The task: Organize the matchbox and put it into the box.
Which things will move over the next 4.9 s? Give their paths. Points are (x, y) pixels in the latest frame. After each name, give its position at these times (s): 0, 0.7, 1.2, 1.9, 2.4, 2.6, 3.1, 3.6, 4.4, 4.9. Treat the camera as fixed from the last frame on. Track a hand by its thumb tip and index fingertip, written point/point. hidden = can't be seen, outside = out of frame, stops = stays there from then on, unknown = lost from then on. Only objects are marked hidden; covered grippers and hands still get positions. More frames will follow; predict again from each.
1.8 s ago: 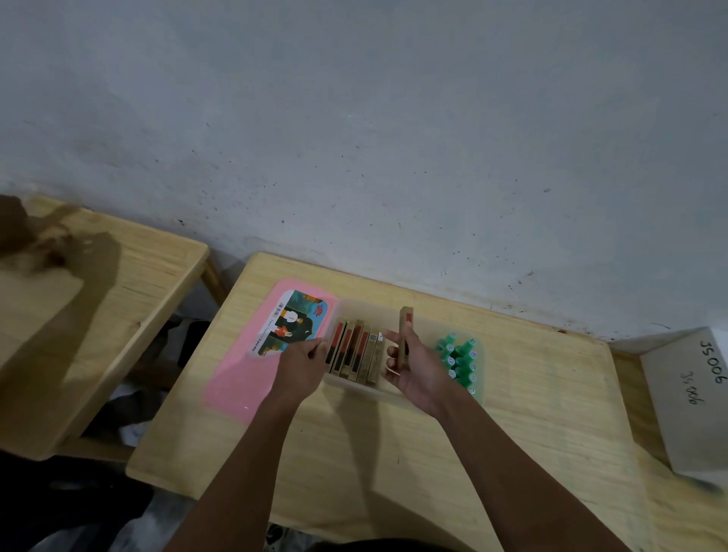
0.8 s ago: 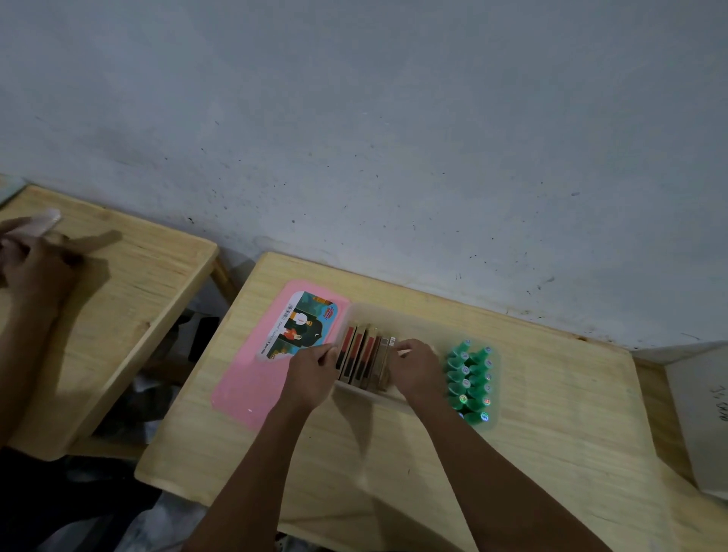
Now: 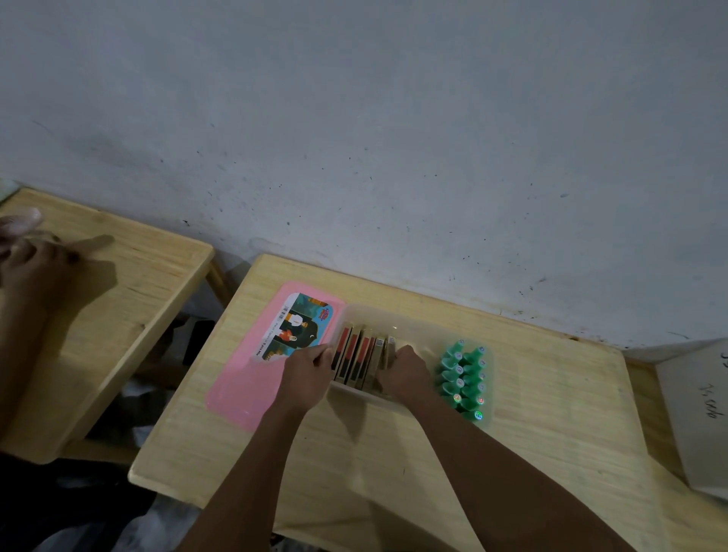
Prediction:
slim red and gold matchbox: (389, 356) (404, 353) (394, 353) (364, 358) stops
slim red and gold matchbox: (374, 363) (374, 363) (374, 363) (374, 363) (374, 363) (380, 356) (396, 353) (379, 368) (371, 365) (372, 365)
right hand: (375, 366)/(393, 363) (413, 355)/(403, 359) (395, 351)/(390, 364) (365, 367)/(362, 372) (363, 359)/(380, 358) (362, 355)/(376, 365) (400, 343)/(392, 359) (381, 352)/(382, 378) (380, 334)/(369, 331) (373, 339)/(364, 332)

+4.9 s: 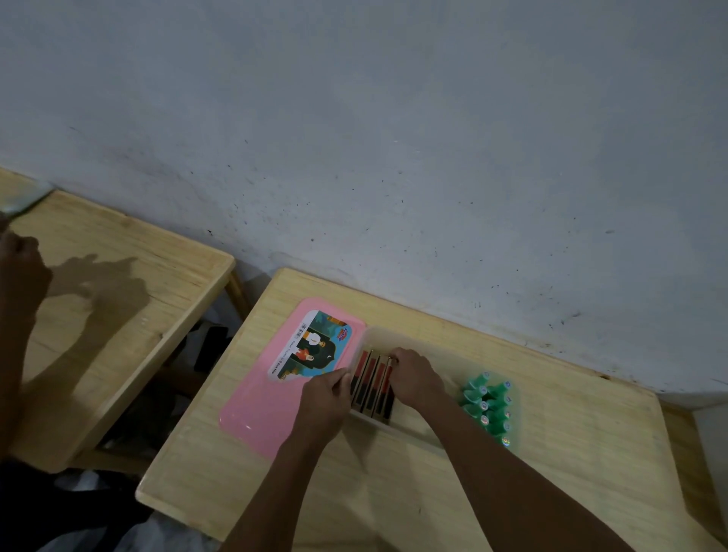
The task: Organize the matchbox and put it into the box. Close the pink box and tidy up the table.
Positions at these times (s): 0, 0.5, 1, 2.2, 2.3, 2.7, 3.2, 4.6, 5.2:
pink lid with picture label: (292, 374) (292, 374) (292, 374) (292, 374) (292, 374) (292, 374) (302, 385) (448, 396) (435, 397)
left hand: (349, 373)/(352, 371) (348, 373)/(352, 370) (345, 373)/(353, 386) (349, 372)/(352, 384) (348, 373)/(351, 384) (326, 370)/(324, 372) (286, 409)/(252, 409) (354, 343)/(352, 363) (349, 377)/(339, 386)
right hand: (393, 365)/(383, 356) (393, 384)/(389, 397) (376, 352)/(369, 358) (381, 394)/(384, 400) (382, 392)/(380, 399) (391, 400)/(388, 408) (389, 431)/(383, 424) (520, 376)/(524, 377) (495, 372)/(507, 363)

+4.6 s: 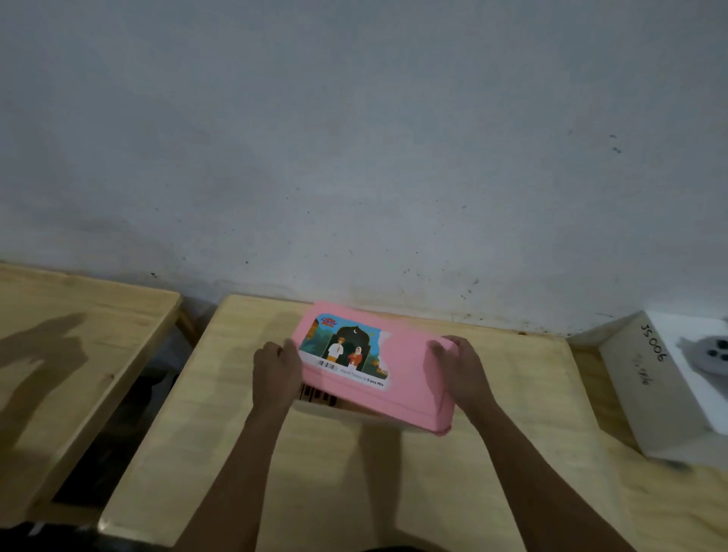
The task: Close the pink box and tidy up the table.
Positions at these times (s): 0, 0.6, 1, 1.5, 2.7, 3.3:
pink lid with picture label: (373, 366) (368, 374) (368, 375) (365, 374) (374, 372) (400, 325)
clear plastic box: (366, 404) (366, 404) (366, 404) hidden hidden (400, 341)
left hand: (286, 339)/(290, 359) (290, 373)/(283, 383) (294, 376)/(286, 375) (322, 353)/(315, 328) (300, 348)/(306, 365) (339, 313)/(345, 320)
right hand: (430, 338)/(440, 340) (417, 342)/(432, 335) (431, 347)/(431, 337) (410, 351)/(414, 333) (438, 371)/(433, 366) (464, 326)/(454, 324)

